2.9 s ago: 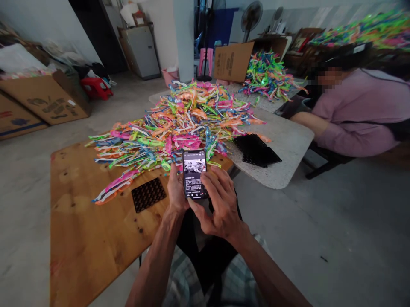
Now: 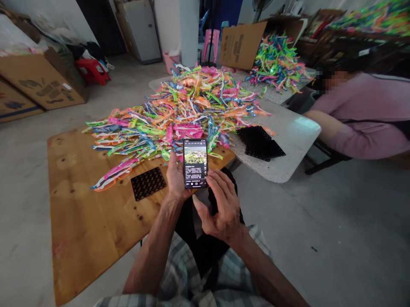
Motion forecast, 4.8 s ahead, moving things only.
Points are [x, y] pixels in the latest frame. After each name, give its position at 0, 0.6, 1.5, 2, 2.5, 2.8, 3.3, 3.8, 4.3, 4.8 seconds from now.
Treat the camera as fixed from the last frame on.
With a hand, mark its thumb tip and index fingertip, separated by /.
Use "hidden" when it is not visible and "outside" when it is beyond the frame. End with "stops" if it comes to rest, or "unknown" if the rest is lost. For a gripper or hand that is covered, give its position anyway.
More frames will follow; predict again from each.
left hand: [173, 153]/[199, 155] [173, 152]/[199, 155] [174, 152]/[201, 154] [174, 152]/[201, 155] [173, 152]/[201, 155] [174, 153]/[201, 155] [174, 152]/[200, 154] [175, 152]/[201, 154] [180, 151]/[212, 154] [180, 151]/[210, 154]
right hand: [199, 201]/[207, 178] [200, 198]/[209, 177] [204, 196]/[214, 174] [203, 197]/[214, 175] [202, 197]/[212, 176] [202, 198]/[212, 175] [202, 197]/[213, 175] [200, 195]/[215, 170] [201, 191]/[221, 163] [198, 190]/[212, 164]

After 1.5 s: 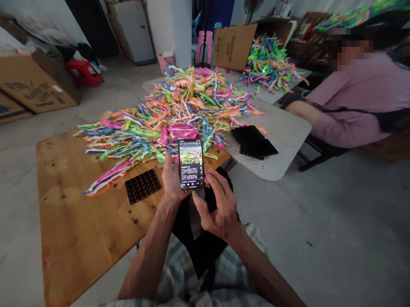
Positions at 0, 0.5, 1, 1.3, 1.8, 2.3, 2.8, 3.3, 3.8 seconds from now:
left hand: [167, 153]/[195, 155] [168, 154]/[194, 156] [167, 154]/[195, 156] [167, 154]/[195, 156] [167, 154]/[194, 155] [168, 153]/[195, 155] [174, 153]/[206, 154] [174, 153]/[204, 155] [171, 154]/[202, 155]
right hand: [198, 197]/[207, 175] [197, 198]/[206, 176] [197, 198]/[205, 176] [196, 199]/[205, 176] [196, 198]/[206, 176] [194, 196]/[209, 170] [196, 192]/[214, 164] [192, 191]/[206, 165] [191, 191]/[203, 166]

